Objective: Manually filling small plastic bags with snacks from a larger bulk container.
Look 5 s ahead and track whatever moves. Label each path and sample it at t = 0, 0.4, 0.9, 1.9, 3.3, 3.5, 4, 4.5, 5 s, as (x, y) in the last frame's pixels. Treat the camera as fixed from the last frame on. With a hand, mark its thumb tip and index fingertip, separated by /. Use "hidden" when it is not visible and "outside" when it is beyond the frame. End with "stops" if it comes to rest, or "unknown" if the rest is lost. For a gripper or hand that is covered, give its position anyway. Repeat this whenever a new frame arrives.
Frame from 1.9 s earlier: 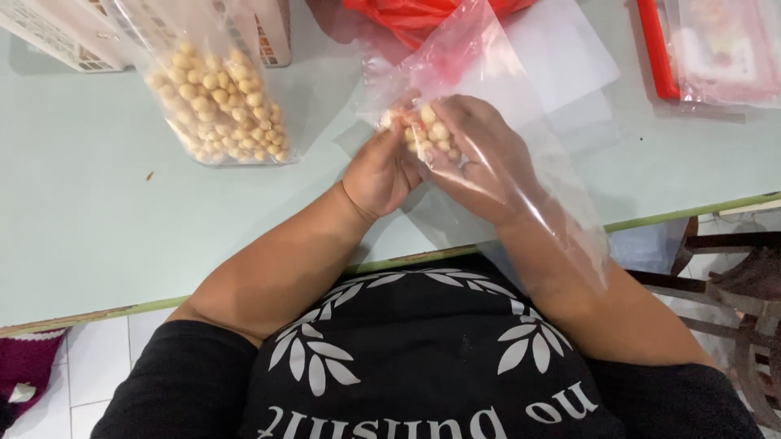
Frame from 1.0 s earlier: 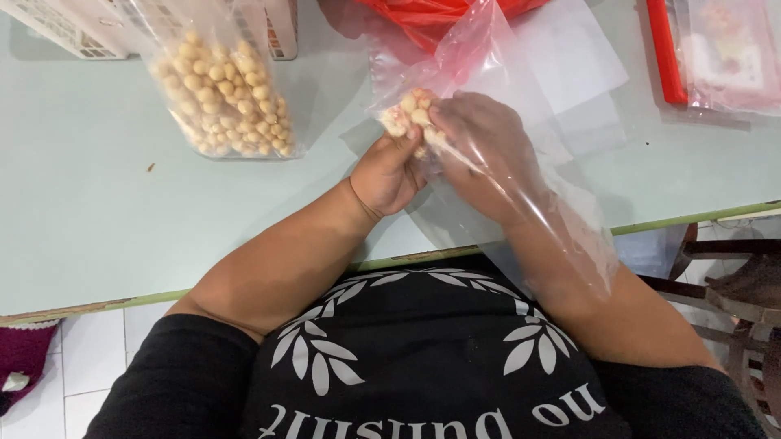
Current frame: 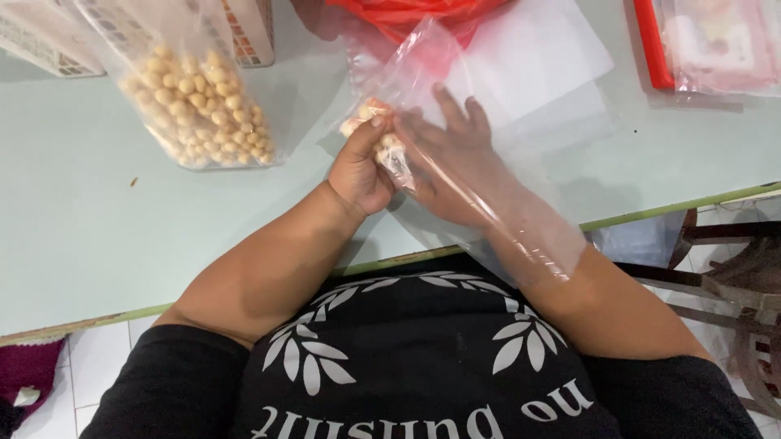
long clear plastic bag: (464, 149) (433, 127) (425, 99) (433, 125) (413, 85) (424, 86) (456, 110) (449, 123) (472, 131)
small red-printed snack packet: (376, 134) (353, 106) (337, 81) (344, 86) (330, 88) (332, 93) (358, 114) (362, 124) (375, 143)
small red-printed snack packet: hidden hidden hidden outside (508, 136) (504, 104) (428, 127) (403, 97) (415, 131)
left hand: (388, 115)/(414, 110) (358, 99)/(359, 97) (320, 80)/(348, 66) (328, 84)/(354, 69) (312, 85)/(342, 62) (325, 87)/(351, 67) (365, 116)/(372, 89) (378, 125)/(389, 85) (408, 165)/(419, 125)
right hand: (416, 170)/(394, 118) (444, 189)/(424, 163) (623, 38)/(610, 56) outside (530, 149)/(537, 126) (514, 124)/(538, 113) (451, 144)/(455, 128) (424, 142)/(416, 91) (433, 171)/(433, 110)

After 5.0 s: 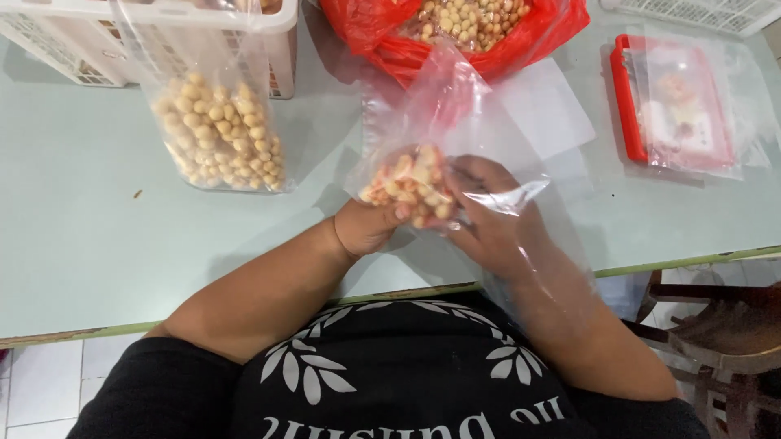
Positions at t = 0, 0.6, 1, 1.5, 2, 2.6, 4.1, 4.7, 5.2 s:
long clear plastic bag: (476, 189) (498, 268) (492, 271) (492, 268) (493, 267) (489, 262) (476, 180) (442, 98) (473, 180)
small red-printed snack packet: (425, 183) (423, 246) (415, 243) (418, 242) (416, 240) (419, 232) (387, 160) (371, 148) (391, 177)
small red-printed snack packet: hidden hidden hidden hidden hidden hidden outside outside (649, 267)
left hand: (416, 212)/(428, 177) (413, 273)/(445, 241) (405, 262)/(444, 239) (426, 284)/(444, 248) (422, 275)/(436, 232) (429, 265)/(442, 223) (362, 164)/(396, 147) (336, 137)/(385, 123) (371, 181)/(397, 161)
right hand: (438, 220)/(443, 166) (431, 268)/(439, 254) (413, 280)/(415, 263) (437, 269)/(420, 237) (431, 279)/(419, 252) (441, 271)/(433, 244) (482, 1)/outside (563, 10)/(594, 6) (639, 203)/(661, 200)

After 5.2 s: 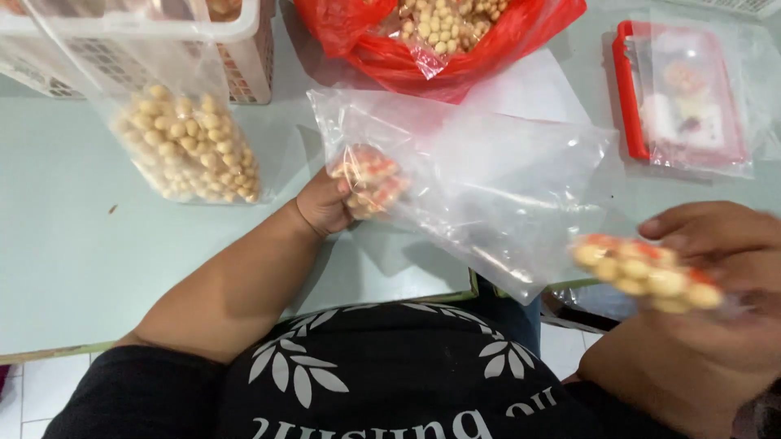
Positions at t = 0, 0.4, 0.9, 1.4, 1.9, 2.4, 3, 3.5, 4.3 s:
long clear plastic bag: (458, 183) (461, 195) (466, 205) (480, 262) (472, 265) (472, 266) (466, 267) (465, 260) (463, 245)
small red-printed snack packet: (370, 182) (378, 191) (384, 199) hidden hidden hidden hidden hidden hidden
small red-printed snack packet: (647, 273) (555, 225) (490, 208) (419, 220) (404, 216) (401, 219) (391, 224) (388, 217) (386, 214)
left hand: (347, 188)/(377, 164) (365, 202)/(385, 173) (382, 217)/(396, 185) (403, 269)/(421, 225) (407, 273)/(428, 228) (401, 272)/(422, 230) (402, 265)/(422, 209) (399, 251)/(416, 205) (399, 223)/(410, 190)
right hand: (638, 204)/(661, 201) (605, 246)/(568, 233) (521, 244)/(495, 219) (435, 259)/(436, 226) (428, 247)/(419, 232) (423, 266)/(427, 252) (399, 266)/(381, 231) (406, 257)/(384, 224) (401, 253)/(389, 202)

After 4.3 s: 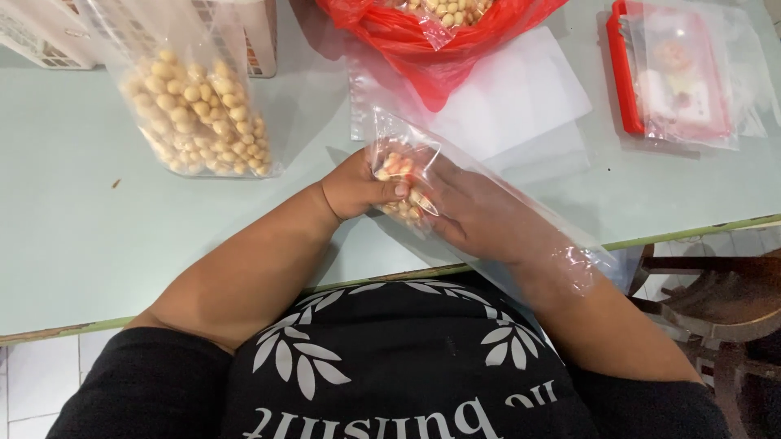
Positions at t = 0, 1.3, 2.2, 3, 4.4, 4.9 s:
long clear plastic bag: (478, 213) (484, 186) (489, 183) (465, 157) (469, 221) (463, 224)
small red-printed snack packet: (403, 185) (392, 156) (397, 157) (387, 154) hidden hidden
small red-printed snack packet: hidden outside outside (563, 202) (405, 179) (403, 181)
left hand: (414, 194)/(423, 164) (383, 152)/(391, 138) (388, 149)/(398, 134) (376, 139)/(394, 129) (411, 218)/(423, 174) (414, 227)/(426, 183)
right hand: (420, 221)/(409, 170) outside outside (590, 215)/(580, 206) (434, 225)/(423, 175) (429, 230)/(413, 191)

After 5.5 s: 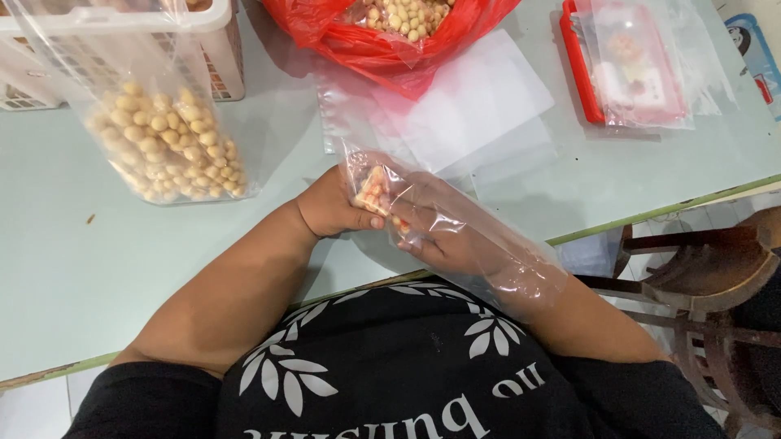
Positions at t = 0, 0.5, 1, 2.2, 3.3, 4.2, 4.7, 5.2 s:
long clear plastic bag: (442, 222) (443, 223) (447, 222) (453, 222) (444, 208) (441, 171) (450, 164) (446, 164)
small red-printed snack packet: (375, 191) (372, 189) (383, 201) (383, 193) (386, 184) (362, 154) stops
left hand: (392, 230)/(402, 174) (393, 232)/(402, 174) (368, 210)/(380, 152) (397, 218)/(401, 179) (384, 181)/(385, 159) (340, 145)/(348, 134) (346, 141)/(359, 131) (345, 142)/(355, 132)
right hand: (398, 244)/(380, 203) (399, 243)/(377, 202) (402, 250)/(377, 213) (401, 230)/(378, 181) (429, 244)/(425, 169) (500, 7)/outside outside (464, 8)/outside

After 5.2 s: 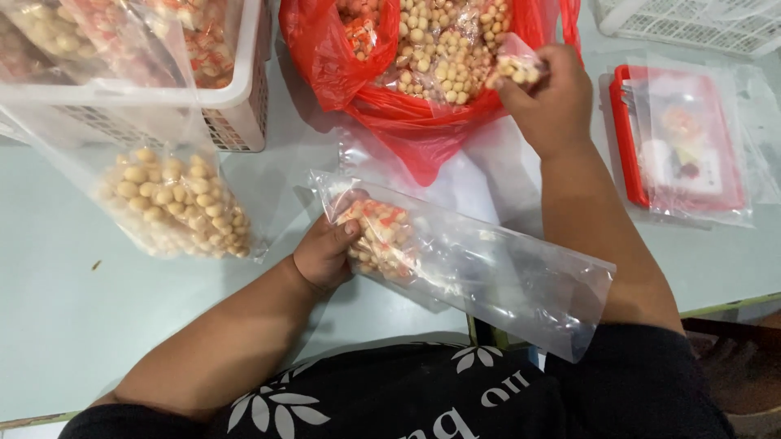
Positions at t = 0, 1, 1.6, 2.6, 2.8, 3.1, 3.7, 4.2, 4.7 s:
long clear plastic bag: (464, 259) (441, 246) (447, 260) (459, 305) (459, 310) (459, 313) (461, 316) (464, 330) (460, 311)
small red-printed snack packet: (379, 233) (373, 237) (381, 245) (387, 268) hidden hidden hidden hidden hidden
small red-printed snack packet: (516, 67) (572, 304) (505, 296) (441, 283) (418, 284) (415, 276) (410, 276) (406, 287) (399, 264)
left hand: (357, 226)/(371, 208) (353, 229)/(375, 206) (361, 237)/(370, 213) (376, 267)/(384, 235) (387, 275)/(394, 239) (391, 276)/(400, 236) (388, 284)/(400, 240) (379, 317)/(405, 259) (384, 299)/(401, 230)
right hand: (504, 84)/(532, 63) (579, 326)/(580, 297) (506, 316)/(507, 290) (464, 316)/(453, 273) (450, 329)/(445, 287) (441, 327)/(428, 294) (443, 323)/(428, 286) (451, 349)/(440, 297) (450, 340)/(435, 306)

